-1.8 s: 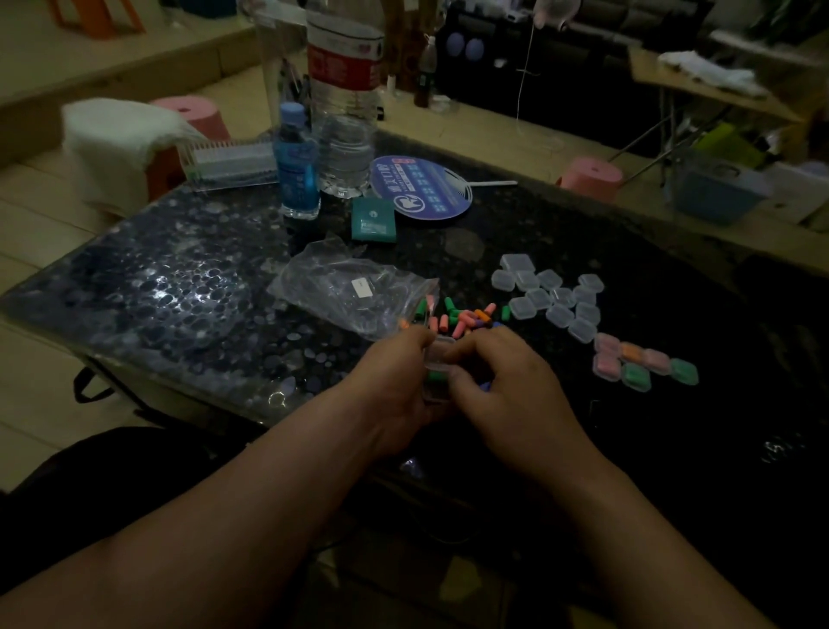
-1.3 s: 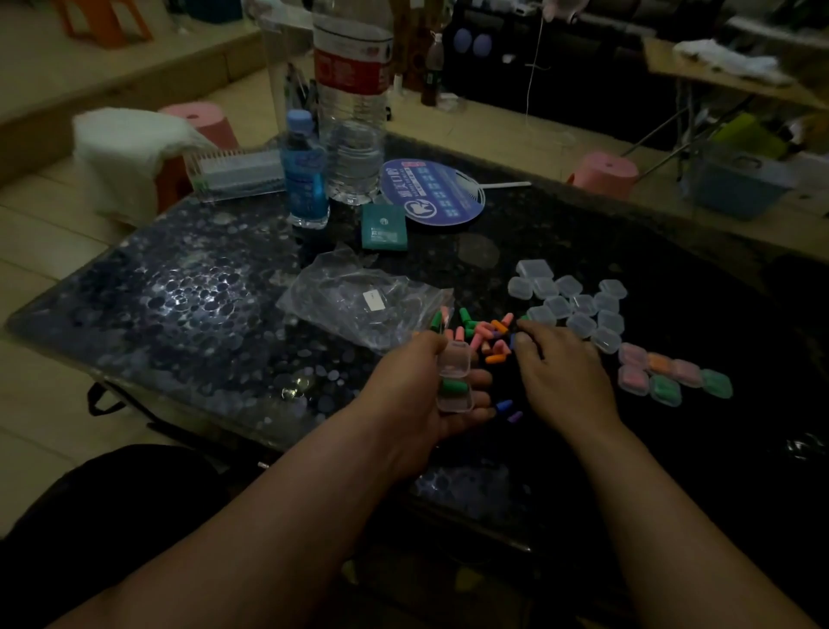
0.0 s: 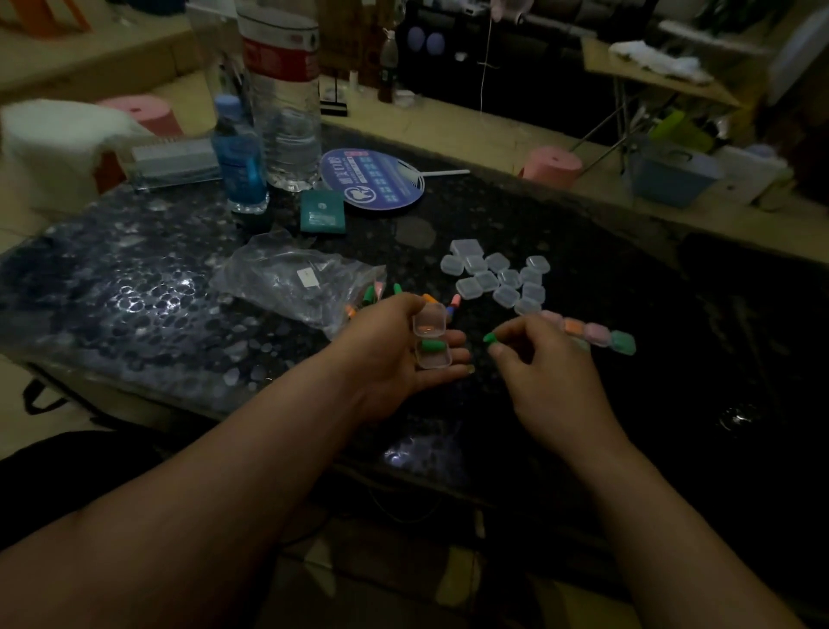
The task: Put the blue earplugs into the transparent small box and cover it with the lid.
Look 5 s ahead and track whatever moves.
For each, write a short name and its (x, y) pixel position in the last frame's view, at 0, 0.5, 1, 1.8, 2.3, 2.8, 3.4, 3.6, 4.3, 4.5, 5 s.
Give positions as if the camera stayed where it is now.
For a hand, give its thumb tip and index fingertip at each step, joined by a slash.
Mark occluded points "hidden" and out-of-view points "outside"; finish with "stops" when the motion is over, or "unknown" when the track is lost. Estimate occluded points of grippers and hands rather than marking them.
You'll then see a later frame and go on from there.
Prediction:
small transparent lidded box: (431, 340) (444, 345) (442, 344) (454, 344) (464, 336) (624, 365) (605, 355) stops
small transparent lidded box: (469, 288) (469, 288) (469, 288) (469, 288) (469, 288) (469, 288) (469, 288) (469, 288) (469, 288) (469, 288) (481, 315)
green foam earplug: (490, 337) (464, 346) (439, 364) hidden hidden hidden hidden hidden hidden hidden hidden
left hand: (426, 312)/(454, 325) (441, 311)/(457, 322) (437, 309)/(459, 321) (452, 337)/(475, 341) (466, 337)/(483, 334) (483, 326)/(493, 339) (469, 318)/(481, 328) (449, 310)/(461, 318) (361, 281)/(383, 285) (370, 287)/(389, 293) (380, 288)/(398, 293)
right hand: (496, 342)/(494, 342) (470, 352)/(468, 348) (455, 366)/(469, 313) (459, 360)/(464, 340) (462, 351)/(477, 349) (612, 371)/(634, 371) (594, 365)/(613, 362) (596, 364)/(616, 357) (481, 318)/(481, 299) (497, 318)/(498, 288) (491, 322)/(486, 320)

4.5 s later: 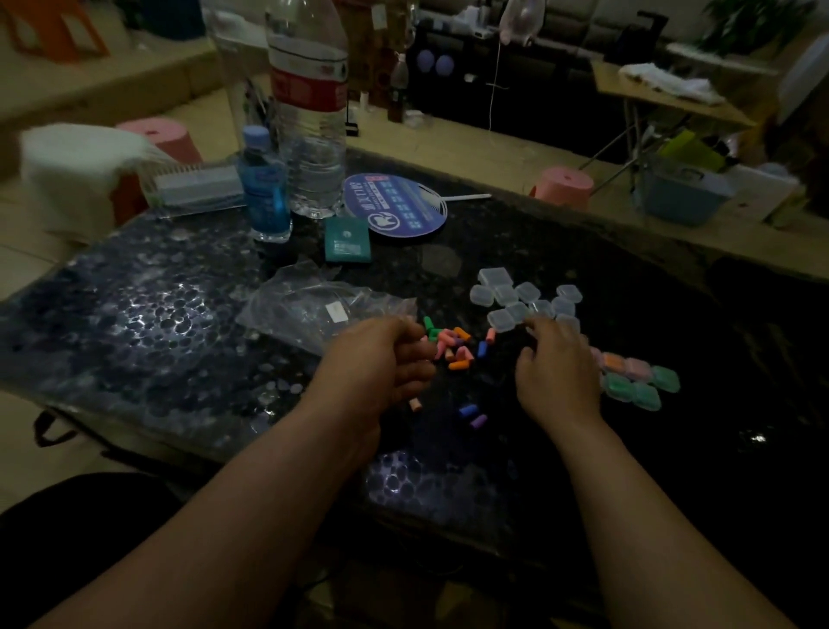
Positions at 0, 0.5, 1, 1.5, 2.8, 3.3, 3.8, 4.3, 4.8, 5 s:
small transparent lidded box: (501, 320) (516, 351) (529, 392) (523, 397) (497, 420) (489, 434) (407, 356) (425, 380) (439, 386) (438, 388)
blue foam earplug: (482, 349) (482, 349) (482, 349) (482, 349) (482, 349) (487, 349) (492, 349) (498, 349) (439, 396) (435, 395)
left hand: (409, 329)/(428, 335) (422, 332)/(442, 338) (445, 360)/(464, 366) (537, 410)/(528, 394) (488, 420)/(498, 400) (489, 434)/(502, 434) (396, 322)/(433, 357) (418, 343)/(459, 380) (446, 364)/(479, 373) (447, 366)/(480, 374)
right hand: (532, 354)/(531, 321) (526, 358)/(520, 355) (523, 381)/(521, 375) (525, 392)/(516, 386) (512, 406)/(500, 397) (487, 390)/(478, 386) (497, 370)/(469, 343) (500, 354)/(505, 340) (450, 398)/(439, 386) (440, 397)/(432, 384)

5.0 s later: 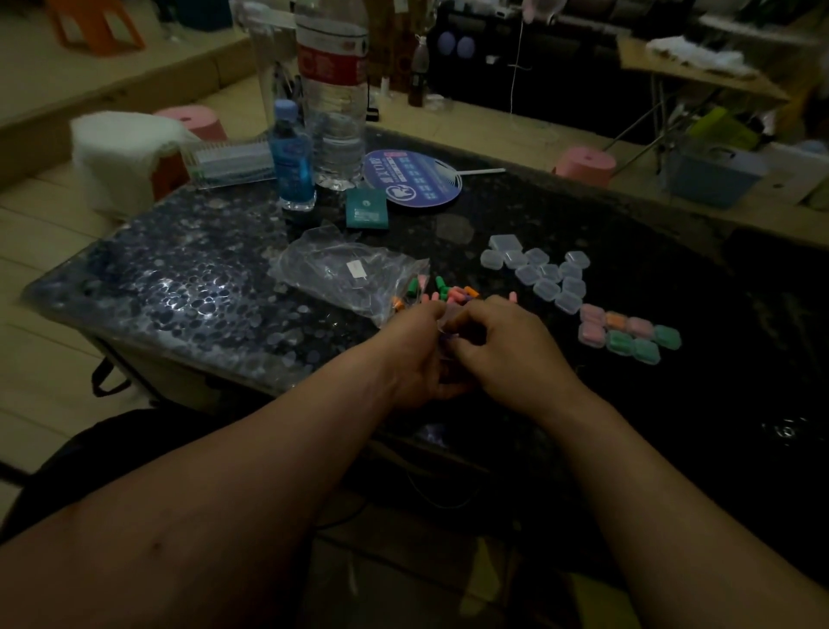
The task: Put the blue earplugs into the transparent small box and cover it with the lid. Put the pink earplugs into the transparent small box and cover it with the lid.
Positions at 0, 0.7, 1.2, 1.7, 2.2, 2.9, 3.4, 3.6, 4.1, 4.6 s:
small transparent lidded box: (447, 332) (422, 316) (434, 319) (448, 322) (449, 323) (458, 327) (467, 319) (499, 320) (675, 348) (683, 364)
blue foam earplug: (444, 337) (422, 321) (435, 325) (444, 327) (446, 329) hidden hidden hidden hidden hidden
blue foam earplug: (472, 356) (470, 357) (494, 307) (447, 336) (448, 338) hidden hidden hidden hidden hidden
left hand: (455, 312)/(486, 322) (410, 294)/(448, 316) (424, 295)/(466, 325) (443, 302)/(476, 313) (440, 290)/(479, 313) (459, 312)/(483, 310) (454, 309)/(467, 298) (477, 305)/(485, 295) (507, 290)/(529, 317) (517, 282)/(539, 311)
right hand: (449, 338)/(441, 327) (458, 360)/(475, 350) (503, 304)/(504, 302) (461, 340)/(461, 333) (449, 350)/(467, 288) (457, 339)/(459, 317) (457, 330)/(489, 322) (478, 321)/(508, 326) (654, 348)/(676, 353) (664, 371)/(690, 371)

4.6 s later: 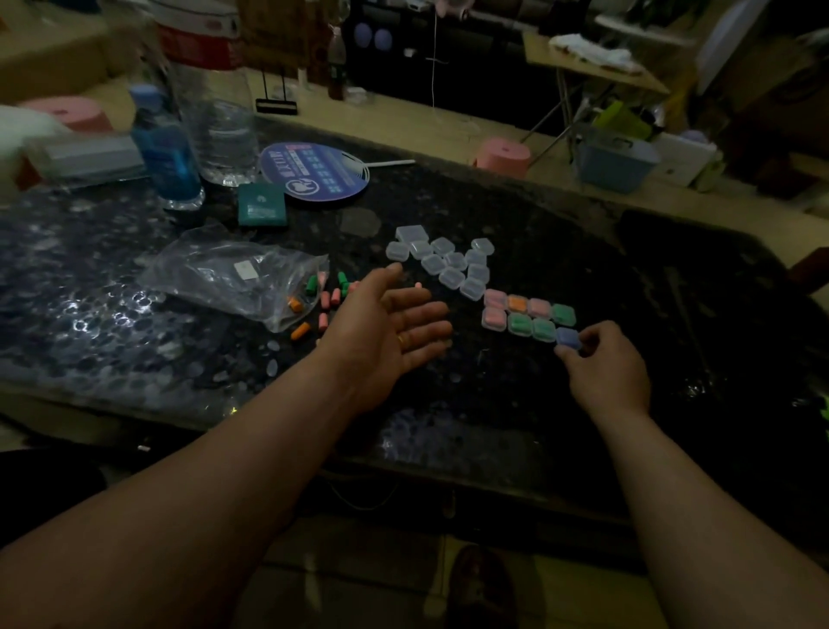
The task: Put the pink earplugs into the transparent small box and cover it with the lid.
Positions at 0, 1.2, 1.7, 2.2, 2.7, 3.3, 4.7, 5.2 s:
small transparent lidded box: (471, 289) (460, 265) (391, 319) (416, 311) (406, 304) (402, 328) (393, 338) (384, 338)
left hand: (402, 272)/(433, 299) (356, 272)/(365, 266) (401, 335)/(403, 300) (427, 332)/(410, 307) (413, 314)/(411, 306) (414, 337)/(417, 316) (394, 347)/(400, 335) (365, 334)/(380, 321)
right hand: (560, 347)/(582, 345) (446, 274)/(456, 270) (420, 291)/(387, 335) (425, 308)/(409, 308) (431, 309)/(424, 296) (415, 322)/(413, 320) (393, 335)/(385, 344) (401, 333)/(392, 325)

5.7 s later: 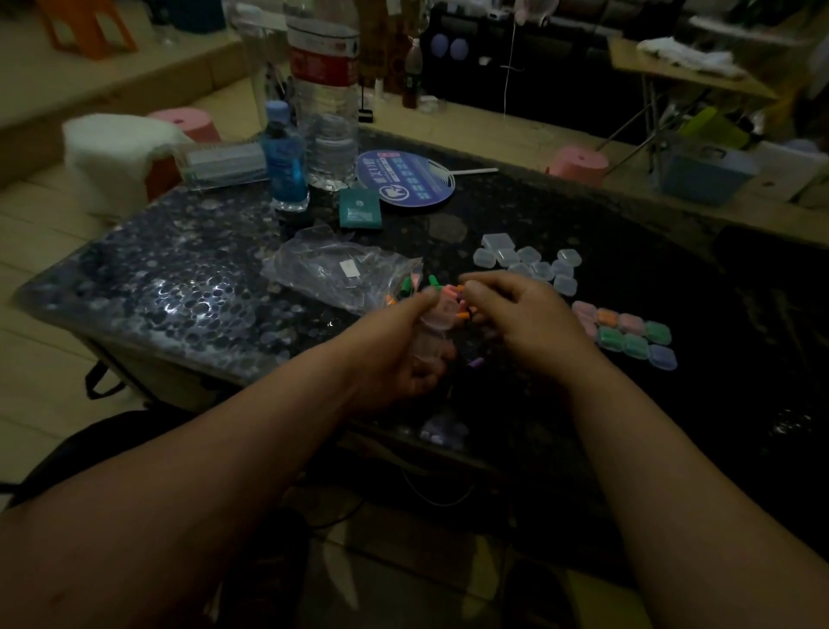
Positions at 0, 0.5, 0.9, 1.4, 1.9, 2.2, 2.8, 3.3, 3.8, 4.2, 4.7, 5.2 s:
small transparent lidded box: (434, 329) (380, 316) (385, 321) (395, 332) (428, 340) (426, 341) (423, 334) (428, 339) (437, 338) (436, 335) (445, 340) (450, 343)
pink foam earplug: hidden (472, 306) (472, 306) (476, 298) (433, 347) (426, 349) (423, 341) (428, 346) (434, 345) (432, 343) (445, 348) hidden
pink foam earplug: (505, 295) (505, 295) (505, 295) (505, 295) (505, 295) (505, 295) (505, 295) (521, 312) (445, 348) (436, 355) (445, 360) hidden
left hand: (439, 295)/(458, 323) (368, 290)/(399, 297) (372, 293)/(403, 308) (383, 304)/(415, 323) (422, 304)/(454, 322) (418, 301)/(450, 322) (409, 297)/(438, 323) (418, 301)/(445, 329) (432, 302)/(459, 319) (431, 300)/(460, 318) (440, 299)/(475, 321) (453, 340)/(479, 331)
right hand: (470, 284)/(458, 282) (505, 320)/(501, 323) (482, 316)/(480, 308) (478, 296)/(484, 308) (442, 350)/(443, 345) (432, 347)/(437, 338) (491, 313)/(494, 299) (509, 315)/(518, 309) (440, 347)/(448, 343) (433, 354)/(436, 347) (437, 376)/(456, 287) (456, 362)/(460, 336)

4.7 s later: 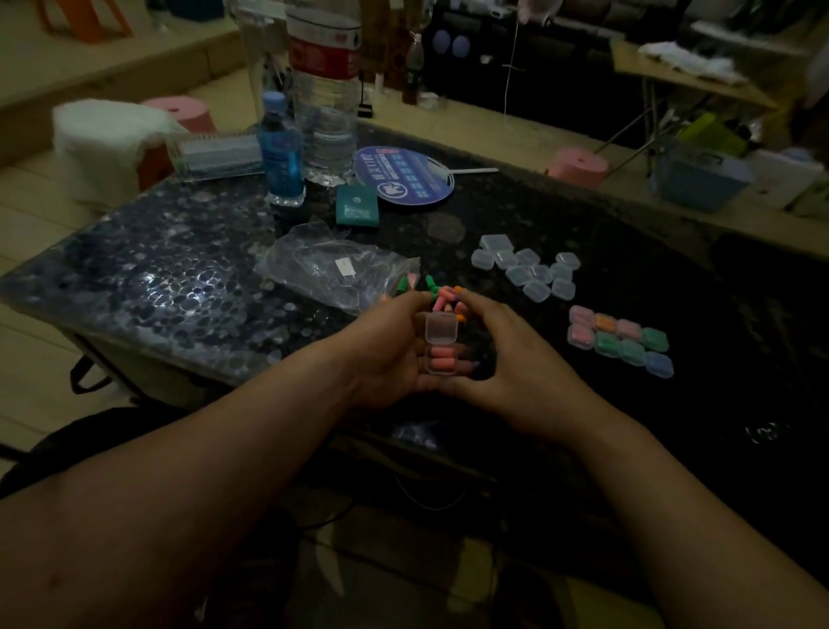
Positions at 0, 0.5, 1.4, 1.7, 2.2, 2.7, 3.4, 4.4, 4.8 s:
small transparent lidded box: (442, 344) (448, 347) (504, 349) (568, 341) (591, 361) (586, 357) hidden (586, 331) (586, 331)
small transparent lidded box: (536, 291) (536, 291) (536, 291) (536, 291) (536, 291) (536, 291) (532, 289) (495, 339) (492, 343)
left hand: (438, 301)/(473, 325) (450, 344)/(476, 335) (498, 346)/(501, 323) (511, 310)/(519, 312) (494, 299)/(503, 300) (482, 294)/(492, 297) (474, 281)/(485, 282) (499, 344)/(491, 335) (500, 359)/(498, 333)
right hand: (433, 382)/(454, 289) (452, 367)/(458, 340) (491, 346)/(508, 349) (560, 335)/(574, 342) (589, 361)/(604, 374) (587, 343)/(612, 352) (535, 300)/(546, 299) (496, 356)/(496, 326) (501, 339)/(493, 339)

